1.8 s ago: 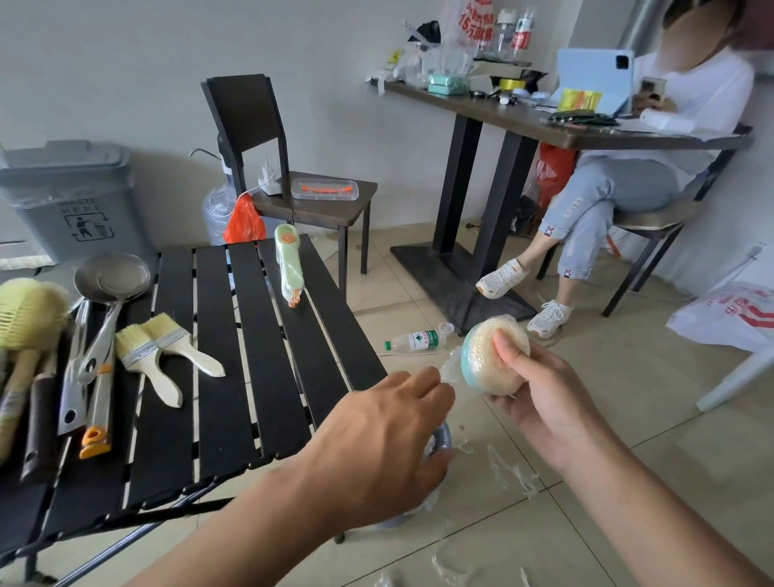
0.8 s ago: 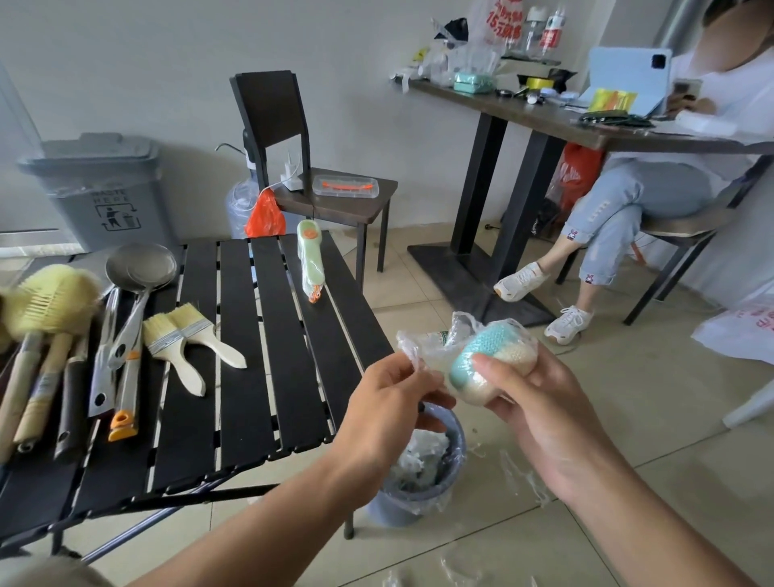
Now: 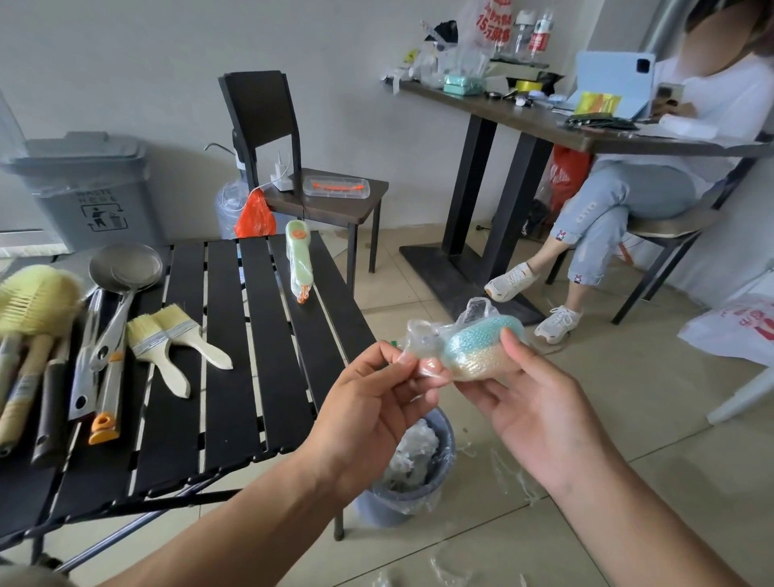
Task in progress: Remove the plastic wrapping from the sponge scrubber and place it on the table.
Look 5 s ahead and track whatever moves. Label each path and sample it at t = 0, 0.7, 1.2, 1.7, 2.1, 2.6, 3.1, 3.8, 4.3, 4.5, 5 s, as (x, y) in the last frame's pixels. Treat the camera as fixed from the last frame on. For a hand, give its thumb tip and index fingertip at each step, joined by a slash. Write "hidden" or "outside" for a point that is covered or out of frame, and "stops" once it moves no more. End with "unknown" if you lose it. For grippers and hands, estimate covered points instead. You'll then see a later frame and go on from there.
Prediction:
blue and cream sponge scrubber: (481, 349) (493, 369) (474, 387) (488, 367) (453, 381) (524, 344) (494, 352) (456, 380) (487, 377) (510, 365) (491, 374)
clear plastic sponge wrap: (433, 341) (448, 376) (429, 404) (409, 415) (419, 425) (444, 375) (445, 376) (420, 420) (429, 397) (432, 388) (410, 424)
left hand: (414, 359)/(405, 367) (453, 365)/(461, 405) (434, 354)/(424, 402) (393, 336)/(373, 364) (435, 357)/(426, 400) (403, 346)/(380, 389) (420, 346)/(411, 359) (449, 373)/(431, 409) (452, 391)/(429, 413) (421, 403)/(393, 416) (422, 414)/(395, 392)
right hand: (502, 332)/(473, 327) (513, 336)/(460, 335) (461, 365)/(443, 360) (500, 340)/(459, 340) (467, 342)/(436, 353) (533, 318)/(506, 324) (509, 326)/(468, 329) (472, 337)/(430, 345) (476, 346)/(470, 346) (503, 336)/(495, 338) (482, 345)/(473, 346)

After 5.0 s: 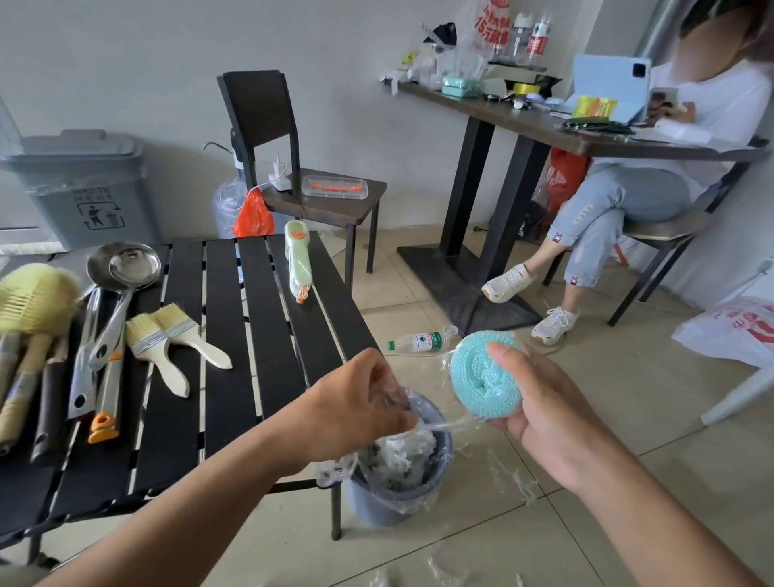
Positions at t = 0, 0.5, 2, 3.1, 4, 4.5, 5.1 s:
blue and cream sponge scrubber: (489, 374) (468, 391) (472, 359) (477, 364) (505, 361) (473, 358) (292, 335)
clear plastic sponge wrap: (409, 424) (397, 445) (395, 438) (415, 414) hidden hidden hidden
left hand: (420, 414)/(394, 392) (421, 377)/(409, 383) (400, 362)/(395, 389) (435, 379)/(443, 372) (416, 366)/(413, 339) (394, 354)/(391, 324) (246, 349)/(253, 305)
right hand: (480, 345)/(470, 347) (457, 388)/(450, 365) (484, 343)/(447, 343) (486, 341)/(438, 352) (509, 341)/(495, 349) (480, 342)/(470, 356) (292, 318)/(300, 333)

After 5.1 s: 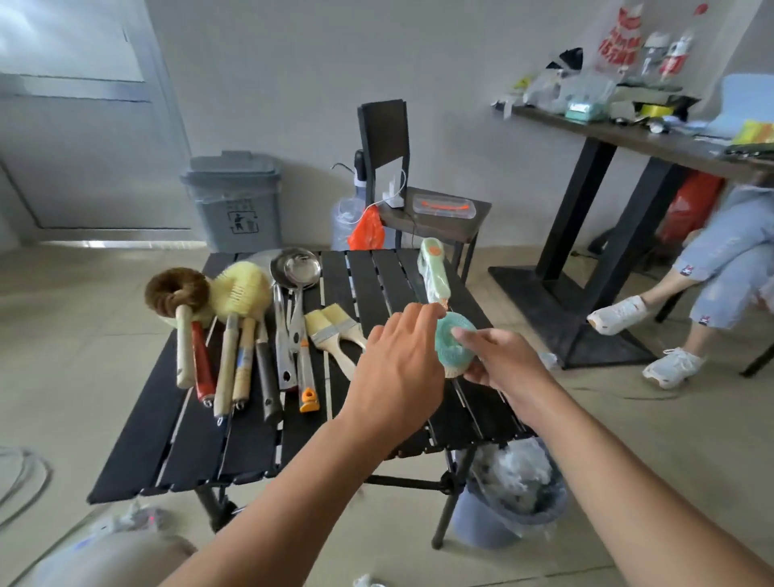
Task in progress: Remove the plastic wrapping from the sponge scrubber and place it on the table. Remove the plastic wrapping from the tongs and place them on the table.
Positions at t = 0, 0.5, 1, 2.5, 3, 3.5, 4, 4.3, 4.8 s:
blue and cream sponge scrubber: (455, 344) (423, 343) stops
pale green tongs with orange tips: (434, 271) (434, 271) (430, 275) (579, 352) (642, 380) (629, 415) (626, 426) (619, 428) (617, 432)
clear plastic tongs wrap: (434, 271) (434, 271) (426, 274) (588, 354) (653, 381) (641, 421) (638, 430) (631, 429) (624, 432)
left hand: (433, 352)/(441, 314) (355, 328)/(360, 275) (381, 328)/(367, 256) (548, 312)/(559, 318) (596, 406)/(575, 376) (671, 404)/(632, 383) (625, 372)/(609, 381) (632, 386)/(612, 395) (582, 381)/(591, 391)
right hand: (454, 328)/(456, 343) (433, 324)/(439, 325) (424, 277)/(434, 286) (648, 388)/(619, 385) (703, 382)/(705, 377) (673, 390)/(637, 378) (665, 398)/(624, 383) (648, 408)/(617, 387) (641, 397)/(605, 381)

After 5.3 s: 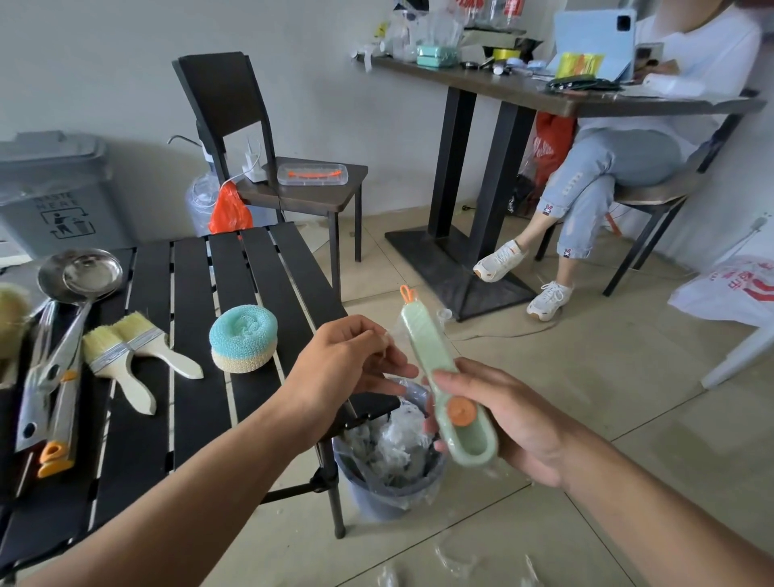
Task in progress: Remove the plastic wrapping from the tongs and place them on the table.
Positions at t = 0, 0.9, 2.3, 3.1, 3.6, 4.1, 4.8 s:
pale green tongs with orange tips: (445, 379) (467, 398) (469, 380) (496, 372) (459, 391) (453, 390) (470, 385)
clear plastic tongs wrap: (438, 385) (474, 415) (478, 412) (484, 400) (456, 407) (442, 396) (452, 389)
left hand: (378, 338)/(390, 349) (446, 386)/(444, 392) (468, 435)/(451, 440) (443, 447)/(435, 447) (431, 348)/(398, 367) (366, 330)/(375, 353) (362, 348)/(371, 346)
right hand: (432, 379)/(423, 386) (449, 357)/(432, 409) (459, 352)/(457, 392) (489, 334)/(461, 354) (440, 356)/(416, 356) (439, 359)/(422, 374) (466, 354)/(439, 383)

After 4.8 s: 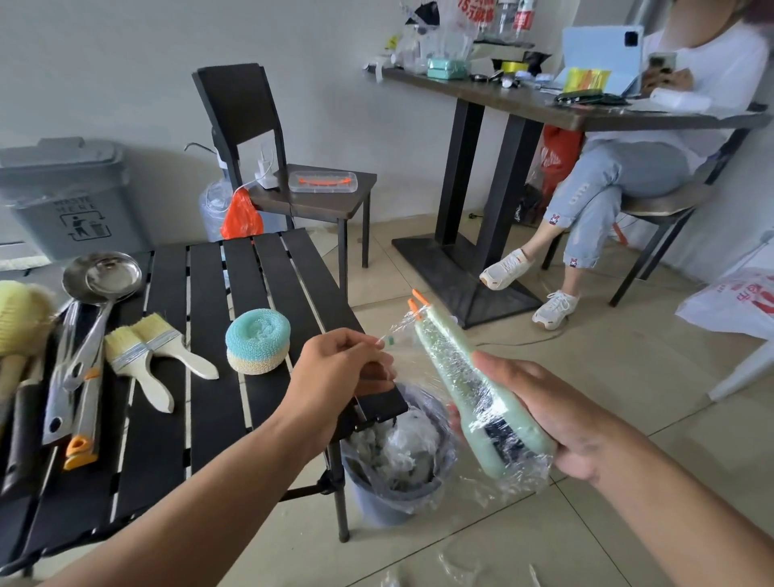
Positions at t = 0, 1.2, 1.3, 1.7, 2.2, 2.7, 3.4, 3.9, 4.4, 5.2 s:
pale green tongs with orange tips: (478, 390) (468, 392) (463, 391) (455, 406) (478, 382) (515, 369) (519, 368) (493, 407) (441, 431) (493, 398)
clear plastic tongs wrap: (460, 393) (440, 402) (433, 401) (421, 408) (445, 393) (478, 391) (472, 389) (441, 415) (401, 426) (415, 395)
left hand: (373, 353)/(381, 351) (366, 342)/(369, 360) (363, 345)/(367, 359) (373, 324)/(380, 344) (471, 435)/(440, 450) (420, 415)/(406, 420) (445, 385)/(415, 427) (429, 340)/(461, 403) (383, 325)/(373, 365) (363, 299)/(336, 342)
right hand: (475, 360)/(447, 388) (467, 353)/(438, 375) (462, 355)/(428, 383) (422, 372)/(412, 372) (457, 340)/(453, 347) (500, 318)/(497, 348) (499, 314)/(489, 342) (468, 341)/(436, 382) (400, 414)/(397, 412) (459, 369)/(455, 380)

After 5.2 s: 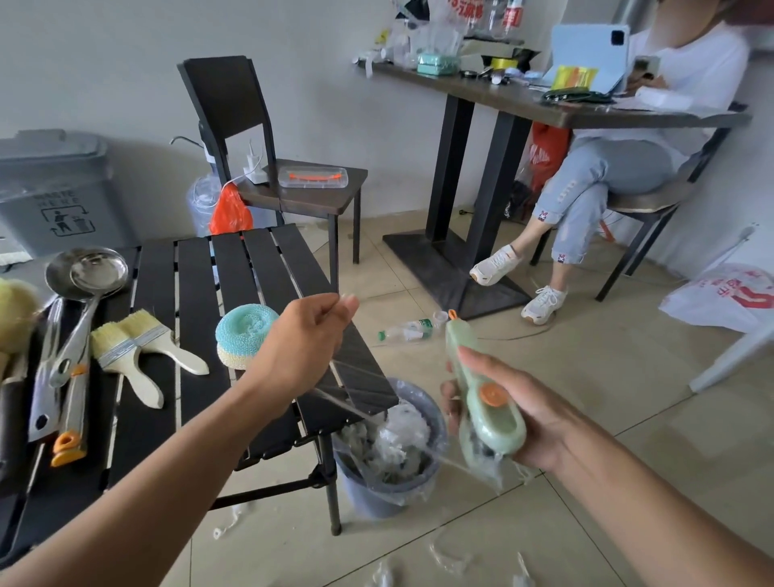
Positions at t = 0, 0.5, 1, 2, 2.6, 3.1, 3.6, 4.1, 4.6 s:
pale green tongs with orange tips: (481, 390) (491, 387) (497, 372) (415, 372) (480, 319) (456, 351) (447, 371) (439, 368) (463, 346)
clear plastic tongs wrap: (405, 387) (383, 376) (420, 372) (392, 383) (403, 333) (402, 367) (401, 403) (399, 390) (395, 346)
left hand: (354, 294)/(327, 336) (312, 283)/(286, 326) (331, 296)/(358, 316) (399, 322)/(381, 362) (373, 347)/(363, 354) (368, 328)/(369, 331) (430, 351)/(385, 380) (437, 373)/(404, 397) (367, 302)/(337, 340)
right hand: (448, 362)/(444, 373) (451, 374)/(458, 384) (459, 344)/(450, 353) (397, 387)/(403, 388) (490, 320)/(461, 329) (447, 344)/(427, 349) (449, 362)/(416, 366) (418, 363)/(404, 371) (446, 345)/(432, 351)

